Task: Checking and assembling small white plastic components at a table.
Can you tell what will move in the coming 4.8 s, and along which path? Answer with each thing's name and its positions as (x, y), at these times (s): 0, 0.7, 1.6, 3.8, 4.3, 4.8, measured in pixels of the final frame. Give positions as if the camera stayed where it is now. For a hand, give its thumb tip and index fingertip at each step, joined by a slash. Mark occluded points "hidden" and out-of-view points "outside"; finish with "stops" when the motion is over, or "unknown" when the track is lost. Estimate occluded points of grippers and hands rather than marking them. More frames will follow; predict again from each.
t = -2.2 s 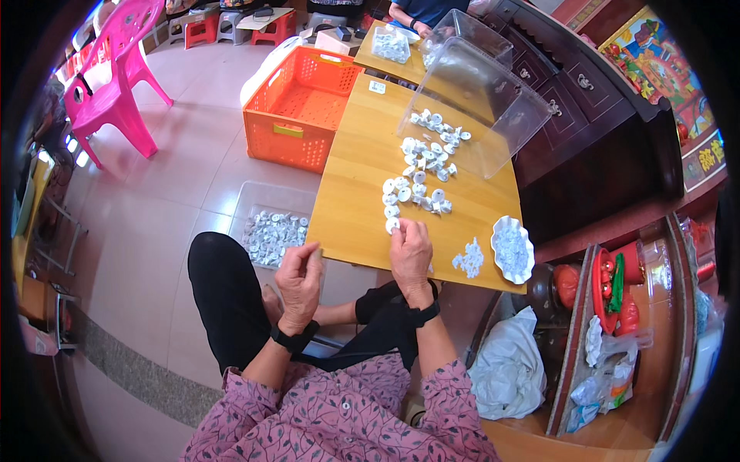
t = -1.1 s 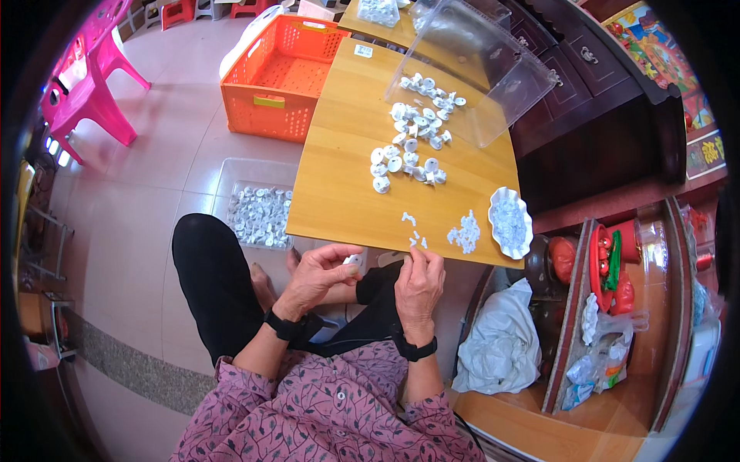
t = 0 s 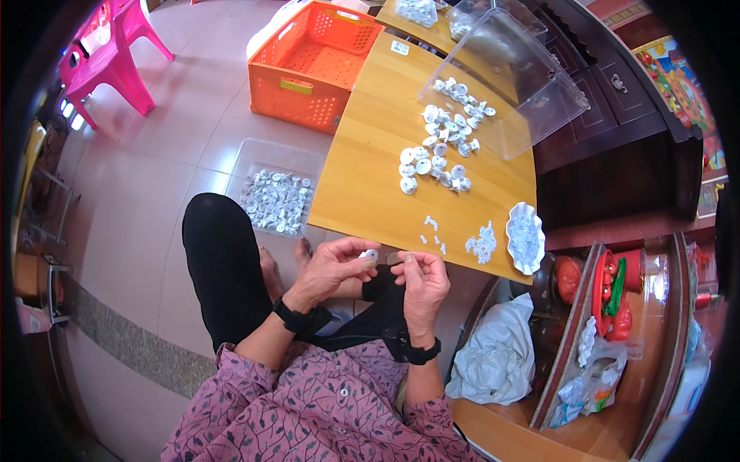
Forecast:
white round plastic cap: (369, 254) (366, 250) (349, 256) (371, 259) stops
right hand: (410, 257)/(409, 253) (407, 249)/(414, 236) (376, 259)/(384, 243) (381, 269)/(383, 269) (378, 269)/(380, 269) (375, 267)/(378, 269)

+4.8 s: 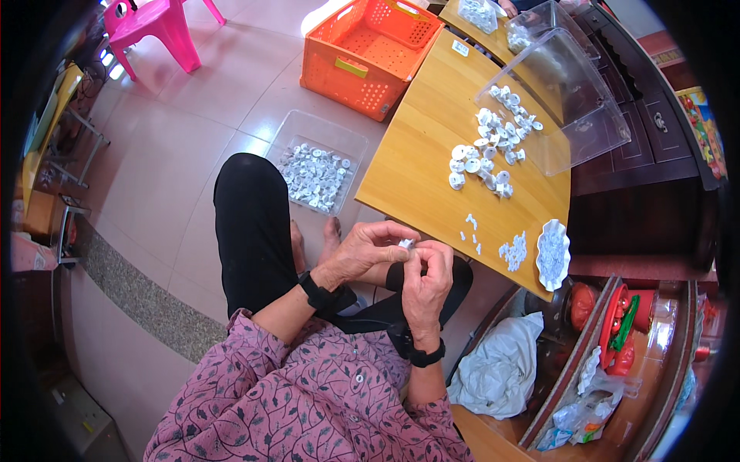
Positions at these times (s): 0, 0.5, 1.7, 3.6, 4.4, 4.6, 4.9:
white round plastic cap: (457, 180) (457, 180) (457, 180) (436, 226) (417, 249) stops
left hand: (405, 255)/(414, 236) (400, 246)/(410, 230) (313, 151)/(310, 145) (433, 230)/(438, 216) (402, 244)/(416, 235) stops
right hand: (413, 254)/(416, 256) (413, 251)/(411, 255) (431, 278)/(430, 275) (455, 251)/(458, 251) (425, 260)/(429, 262) stops

